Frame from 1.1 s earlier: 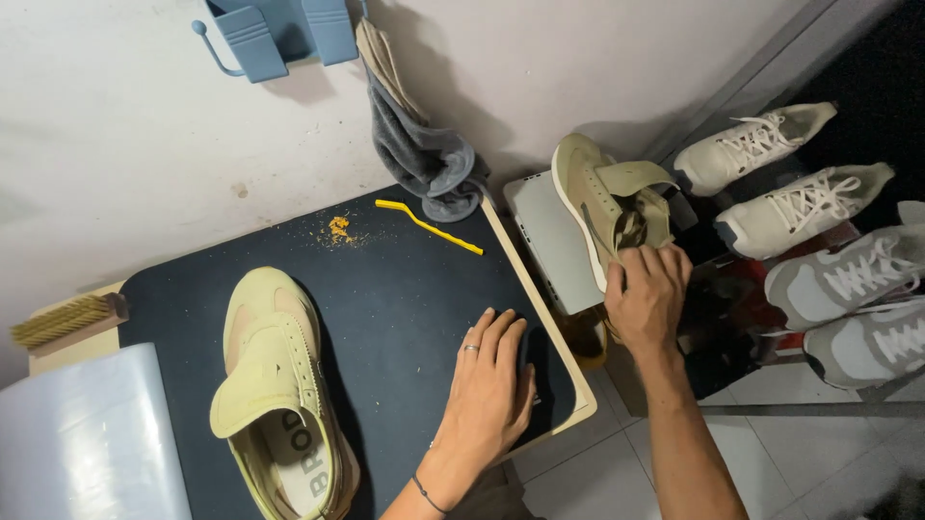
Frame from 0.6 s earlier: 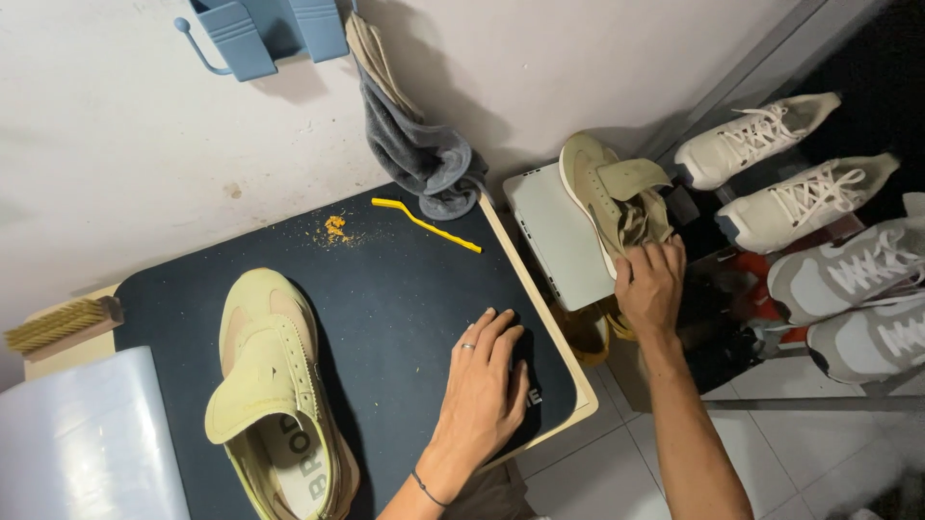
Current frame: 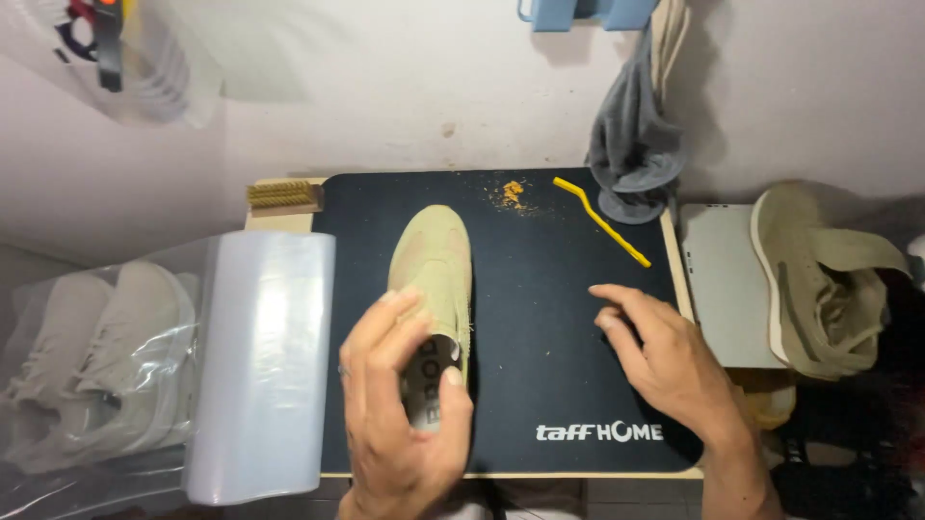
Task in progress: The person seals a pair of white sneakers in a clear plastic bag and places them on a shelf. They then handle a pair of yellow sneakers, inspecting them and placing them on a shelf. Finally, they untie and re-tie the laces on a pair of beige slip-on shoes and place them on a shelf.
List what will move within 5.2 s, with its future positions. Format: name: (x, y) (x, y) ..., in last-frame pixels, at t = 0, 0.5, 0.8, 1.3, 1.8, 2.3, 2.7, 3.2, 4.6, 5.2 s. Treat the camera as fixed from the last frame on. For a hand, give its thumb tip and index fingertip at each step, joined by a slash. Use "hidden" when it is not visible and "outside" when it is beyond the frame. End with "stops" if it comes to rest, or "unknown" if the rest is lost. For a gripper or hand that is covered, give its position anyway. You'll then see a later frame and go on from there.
yellowish-beige laceless sneaker: (434, 296) (417, 318) (442, 302) (431, 297) (462, 289) (469, 290) (489, 303) (505, 324) (483, 326) (490, 331)
left hand: (446, 369)/(428, 324) (371, 342)/(388, 278) (392, 307)/(413, 274) (416, 293)/(426, 264) (418, 311)/(421, 275) (435, 320)/(431, 274) (472, 354)/(446, 277) (440, 224)/(441, 189) (475, 210)/(495, 205) (477, 211)/(497, 205)
right hand: (607, 323)/(594, 295) (478, 268)/(468, 277) (512, 216)/(511, 186) (478, 246)/(488, 186) (504, 248)/(487, 208) (504, 241)/(483, 204) (550, 227)/(471, 215) (546, 231)/(471, 226) (496, 204)/(485, 194) (510, 196)/(488, 192)

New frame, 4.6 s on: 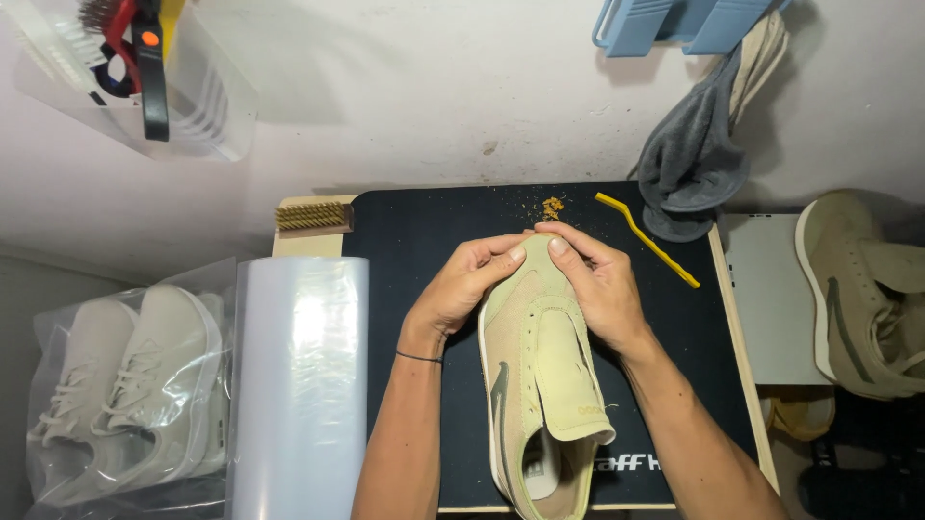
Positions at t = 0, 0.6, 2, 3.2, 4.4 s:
yellowish-beige laceless sneaker: (538, 364) (545, 368) (523, 372) (523, 365) (481, 398)
left hand: (531, 246)/(548, 236) (531, 245)/(548, 235) (500, 243)/(516, 242) (488, 244)/(496, 232) (463, 315)/(453, 334)
right hand: (552, 239)/(537, 225) (569, 230)/(541, 223) (552, 395)/(546, 386) (532, 242)/(521, 249) (511, 291)/(517, 321)

